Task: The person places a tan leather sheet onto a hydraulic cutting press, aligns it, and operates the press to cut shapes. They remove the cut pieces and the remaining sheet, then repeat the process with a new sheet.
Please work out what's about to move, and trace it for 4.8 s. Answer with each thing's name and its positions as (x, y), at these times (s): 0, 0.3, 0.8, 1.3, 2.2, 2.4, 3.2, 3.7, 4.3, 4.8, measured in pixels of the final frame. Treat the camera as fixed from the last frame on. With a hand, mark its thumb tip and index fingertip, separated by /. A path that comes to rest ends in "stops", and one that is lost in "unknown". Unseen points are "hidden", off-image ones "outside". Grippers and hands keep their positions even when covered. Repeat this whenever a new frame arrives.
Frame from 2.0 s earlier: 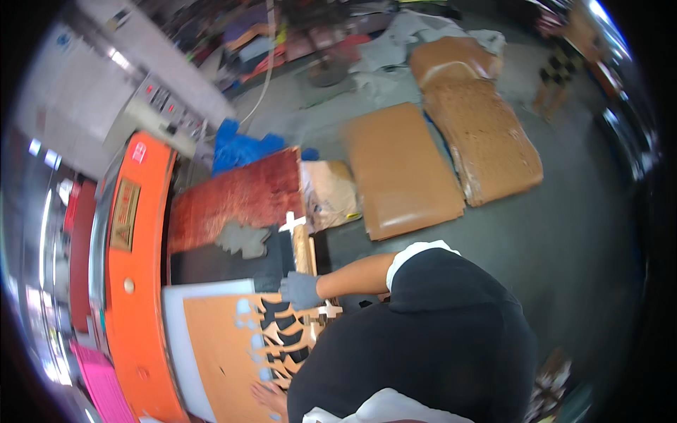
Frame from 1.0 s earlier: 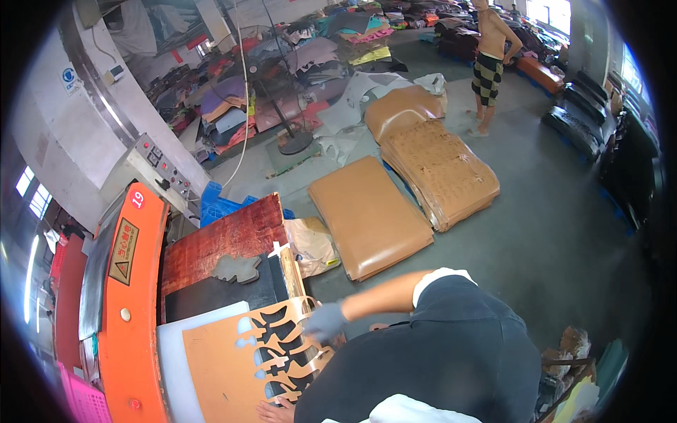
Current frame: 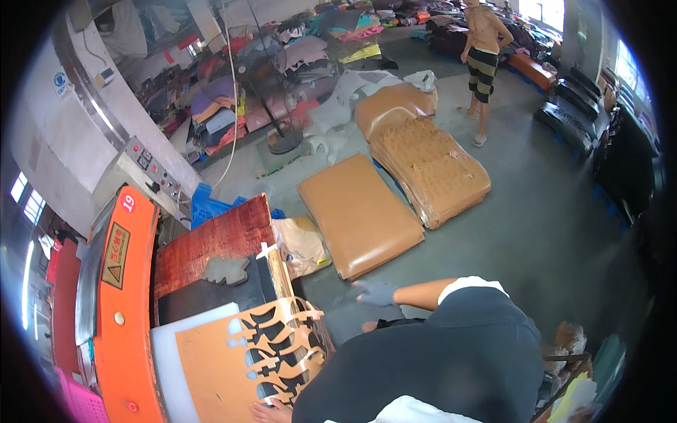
tan leather sheet with cut-outs: (241, 363) (241, 363) (241, 363) (241, 363) (241, 363) (241, 363) (255, 408) (251, 405) (250, 411) (241, 409)
left hand: (271, 397)/(253, 402) (269, 397)/(251, 404) (268, 393)/(250, 400) (257, 390)/(245, 391) (331, 348)/(318, 319) (269, 379)/(249, 363) outside outside outside outside
right hand: (358, 298)/(352, 282) (446, 281)/(447, 283) (408, 296)/(408, 293) (368, 286)/(369, 284) (121, 394)/(95, 381) outside (243, 354)/(229, 346) (243, 345)/(228, 337) (235, 398)/(220, 395) outside

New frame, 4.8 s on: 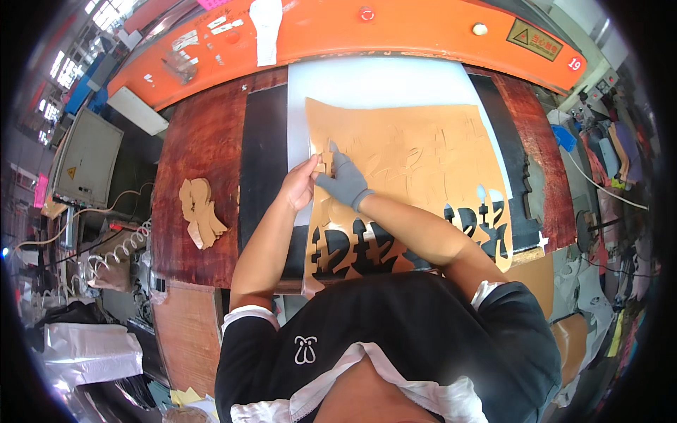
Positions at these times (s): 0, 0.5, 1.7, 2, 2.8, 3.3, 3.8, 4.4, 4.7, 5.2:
tan leather sheet with cut-outs: (404, 184) (407, 184) (389, 193) (385, 196) (393, 199) (395, 192) (395, 187) (402, 186) (393, 200) (393, 194)
bunch of cut tan leather pieces: (328, 161) (333, 157) (434, 163) (421, 162) (398, 153) (355, 160) (346, 160) (357, 152) (399, 157) (535, 164)
left hand: (314, 156)/(324, 158) (318, 153)/(330, 156) (321, 163)/(317, 163) (328, 160)/(322, 160) (389, 154)/(394, 148) (327, 156)/(321, 158) (339, 150)/(343, 155) (334, 148)/(330, 128) (330, 159)/(322, 141) (345, 149)/(344, 137)
right hand: (314, 176)/(329, 161) (335, 166)/(333, 170) (447, 144)/(441, 144) (439, 143)/(432, 141) (400, 161)/(400, 166) (360, 162)/(365, 166) (348, 162)/(353, 157) (358, 153)/(360, 163) (409, 142)/(405, 151) (543, 154)/(532, 154)

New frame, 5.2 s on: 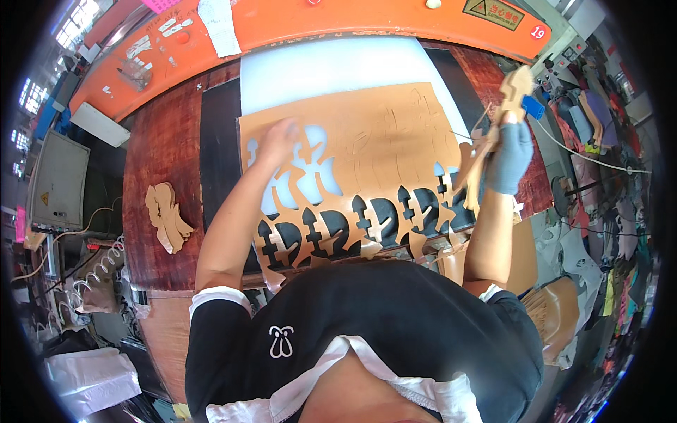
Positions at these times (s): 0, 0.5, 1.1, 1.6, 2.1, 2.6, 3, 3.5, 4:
bunch of cut tan leather pieces: (497, 127) (369, 128) (373, 136) (390, 106) (386, 127) (393, 157) (393, 161) (381, 163) (397, 171)
left hand: (301, 135)/(299, 123) (331, 139)/(328, 145) (333, 144)/(332, 142) (335, 143)/(331, 137) (359, 121)/(362, 127) (370, 167)/(368, 162) (371, 180)/(369, 154) (357, 149)/(359, 158) (378, 157)/(382, 160)
right hand: (505, 116)/(493, 116) (372, 117)/(374, 125) (381, 118)/(386, 128) (397, 96)/(395, 107) (390, 111)/(387, 119) (408, 132)/(397, 132) (405, 139)/(395, 138) (403, 138)/(396, 143) (412, 143)/(408, 144)

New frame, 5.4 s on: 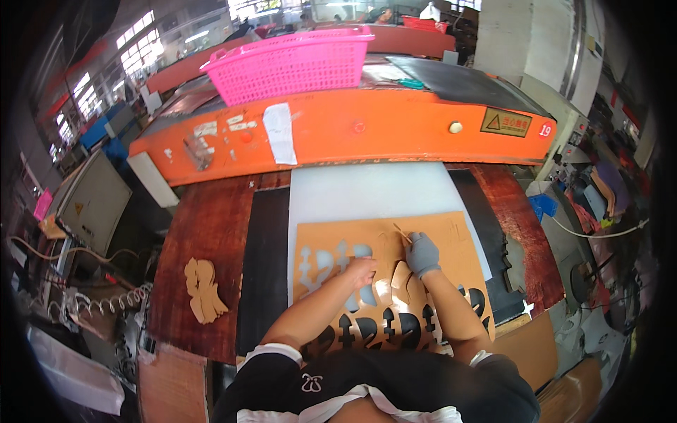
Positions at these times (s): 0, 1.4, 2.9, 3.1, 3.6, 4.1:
tan leather sheet with cut-outs: (386, 288) (381, 286) (394, 289) (420, 279) (409, 286) (383, 287)
bunch of cut tan leather pieces: (400, 259) (392, 268) (378, 263) (370, 265) (378, 264) (413, 270)
left hand: (378, 260)/(377, 257) (385, 258)/(385, 261) (376, 256)/(376, 259) (365, 258)/(365, 260) (361, 252)/(359, 246) (365, 251)/(364, 237)
right hand: (405, 248)/(408, 244) (394, 259)/(391, 254) (379, 263)/(382, 261) (371, 265)/(374, 266) (383, 258)/(382, 257) (419, 254)/(419, 256)

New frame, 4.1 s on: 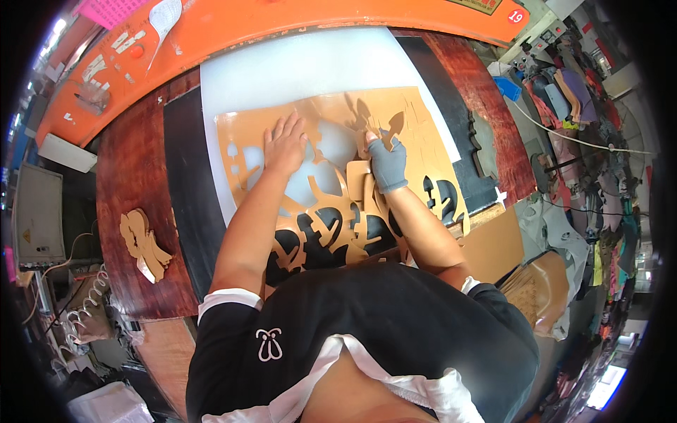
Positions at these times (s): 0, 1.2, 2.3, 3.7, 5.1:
tan leather sheet with cut-outs: (333, 185) (345, 174) (350, 173) (349, 168) (360, 162)
bunch of cut tan leather pieces: (367, 153) (374, 152) (492, 148) (418, 120) (422, 120)
left hand: (303, 137)/(299, 120) (363, 129)/(363, 134) (355, 132)/(348, 111) (387, 107)/(385, 114) (379, 99)/(388, 105)
right hand: (373, 133)/(371, 135) (379, 136)/(384, 133) (497, 125)/(485, 119) (402, 113)/(405, 114) (406, 111)/(410, 110)

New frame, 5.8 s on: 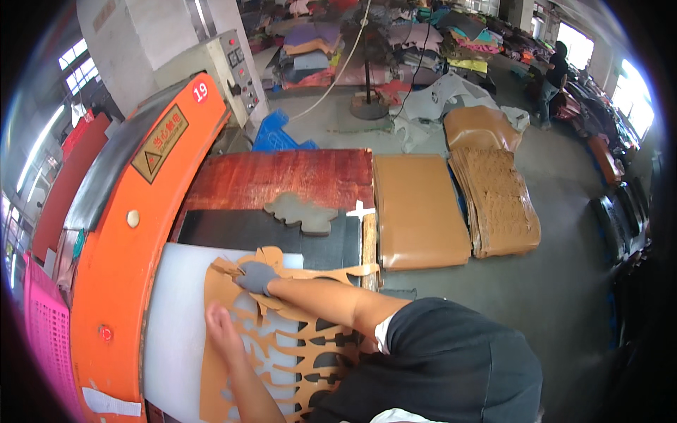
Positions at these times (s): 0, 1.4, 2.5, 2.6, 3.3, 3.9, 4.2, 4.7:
tan leather sheet with cut-outs: (273, 336) (286, 350) (287, 338) (287, 338) (281, 337) (274, 344) stops
bunch of cut tan leather pieces: (252, 275) (297, 237) (319, 230) (318, 231) (320, 240) (309, 244) (298, 245) (298, 240)
left hand: (224, 305)/(218, 299) (272, 279)/(254, 264) (269, 275)/(255, 261) (268, 275)/(254, 261) (313, 257)/(305, 246) (296, 273)/(293, 249) (275, 272)/(282, 249) (312, 289)/(289, 261)
right hand: (236, 280)/(241, 276) (287, 217)/(287, 221) (326, 209)/(322, 212) (325, 208)/(322, 212) (323, 215)/(312, 217) (310, 210)/(300, 214) (302, 209)/(291, 213) (300, 213)/(295, 218)

